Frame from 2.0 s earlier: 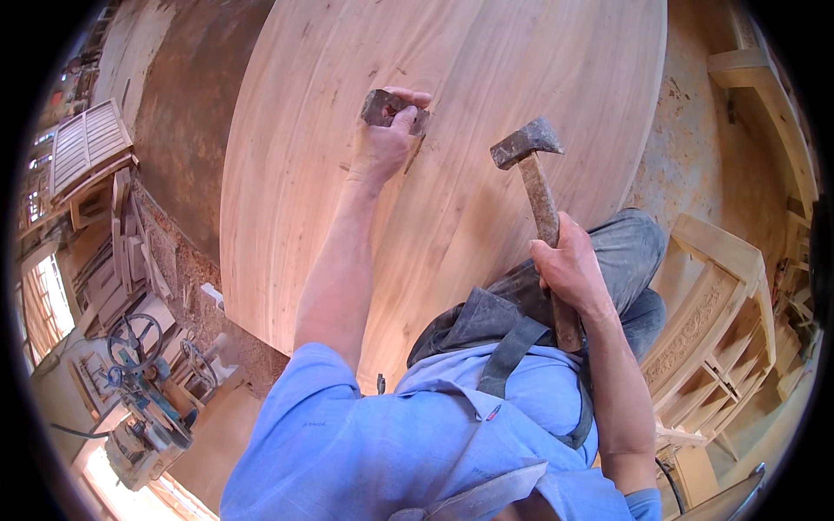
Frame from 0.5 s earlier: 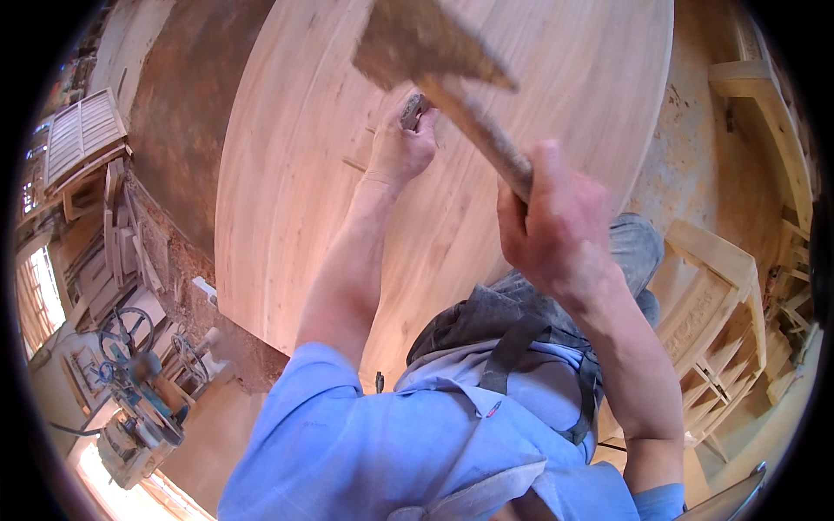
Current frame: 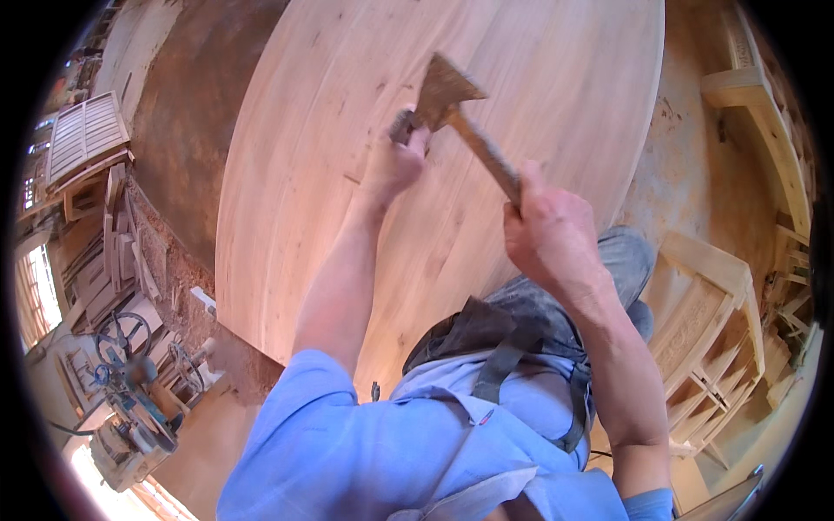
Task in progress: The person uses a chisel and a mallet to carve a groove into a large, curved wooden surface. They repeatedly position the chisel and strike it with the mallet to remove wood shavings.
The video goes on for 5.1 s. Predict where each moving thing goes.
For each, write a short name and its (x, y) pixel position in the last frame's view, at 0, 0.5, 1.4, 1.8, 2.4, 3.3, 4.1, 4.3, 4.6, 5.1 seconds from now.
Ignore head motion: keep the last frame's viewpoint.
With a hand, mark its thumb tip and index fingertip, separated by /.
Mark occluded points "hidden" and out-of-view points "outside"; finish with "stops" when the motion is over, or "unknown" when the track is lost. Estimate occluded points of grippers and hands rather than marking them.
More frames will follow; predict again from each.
flat metal chisel blade: (404, 126) (389, 127) (400, 123) (406, 118) (416, 119) (397, 119) (402, 109) stops
wooden-handled hatchet: (474, 137) (538, 206) (534, 205) (510, 124) (467, 116) (543, 206) (540, 206) (538, 205) (527, 178) (485, 96)
left hand: (418, 124)/(427, 119) (404, 124)/(411, 113) (419, 121)/(428, 111) (423, 122)/(433, 114) (429, 119)/(438, 115) (415, 116)/(416, 102) stops
right hand: (516, 203)/(526, 190) (540, 253)/(550, 244) (538, 253)/(549, 242) (525, 202)/(541, 193) (516, 191)/(524, 181) (540, 252)/(547, 245) (537, 252)/(546, 243) (536, 251)/(545, 241) (536, 233)/(546, 224) (520, 173)/(536, 164)

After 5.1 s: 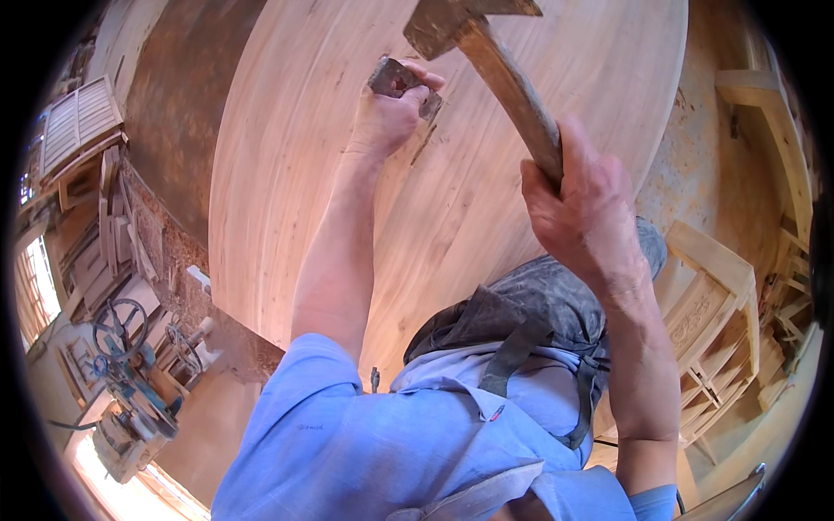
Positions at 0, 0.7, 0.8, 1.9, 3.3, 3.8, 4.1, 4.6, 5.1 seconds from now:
flat metal chisel blade: (403, 86) (411, 80) (408, 80) (401, 77) (409, 63) (402, 96) (381, 113) (356, 120) (375, 109)
wooden-handled hatchet: (502, 76) (454, 68) (455, 68) (534, 140) (515, 116) (475, 84) (487, 118) (547, 207) (545, 204)
left hand: (423, 88)/(426, 77) (428, 84)/(432, 78) (427, 84)/(431, 79) (416, 90)/(419, 78) (422, 88)/(434, 79) (417, 106)/(422, 99) (402, 119)/(403, 106) (358, 99)/(349, 80) (387, 105)/(381, 89)
right hand: (538, 163)/(556, 155) (527, 131)/(531, 117) (530, 130)/(530, 121) (549, 204)/(560, 197) (536, 194)/(551, 181) (507, 173)/(523, 160) (531, 193)/(539, 179) (540, 241)/(543, 237) (538, 238)/(541, 235)

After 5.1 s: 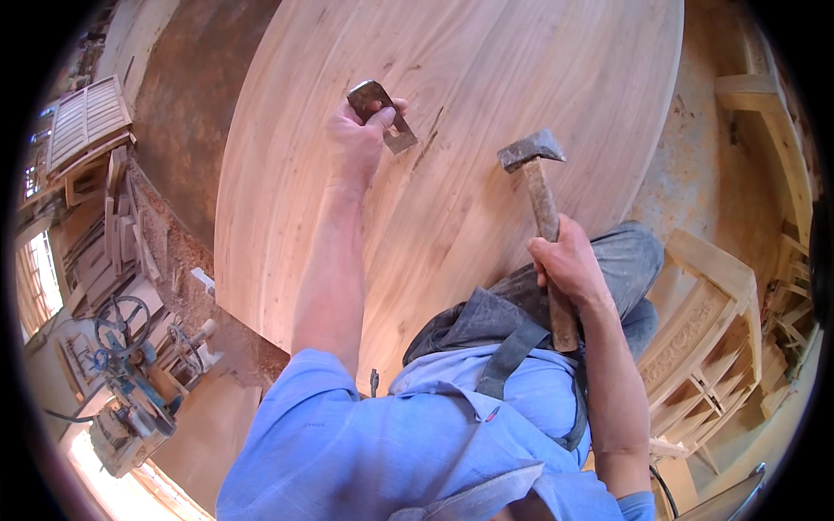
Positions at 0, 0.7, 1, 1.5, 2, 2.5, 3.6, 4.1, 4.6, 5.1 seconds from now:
flat metal chisel blade: (380, 115) (403, 104) (408, 103) (421, 112) (424, 136) (366, 98) (443, 106) (433, 117) (403, 104) (418, 102)
wooden-handled hatchet: (543, 208) (542, 209) (542, 207) (518, 132) (487, 146) (550, 202) (542, 149) (492, 133) (561, 200) (547, 199)
left hand: (392, 111)/(386, 96) (411, 104)/(421, 92) (419, 101)/(429, 93) (429, 117)/(434, 111) (432, 131)/(436, 119) (376, 90)/(375, 74) (449, 110)/(452, 94) (446, 110)/(459, 100) (423, 112)/(429, 95) (430, 110)/(443, 95)
right hand: (536, 241)/(540, 238) (537, 242)/(540, 239) (537, 241)/(540, 239) (533, 210)/(547, 202) (530, 213)/(539, 202) (548, 245)/(556, 239) (545, 222)/(558, 207) (532, 199)/(540, 191) (555, 247)/(564, 239) (548, 249)/(558, 238)

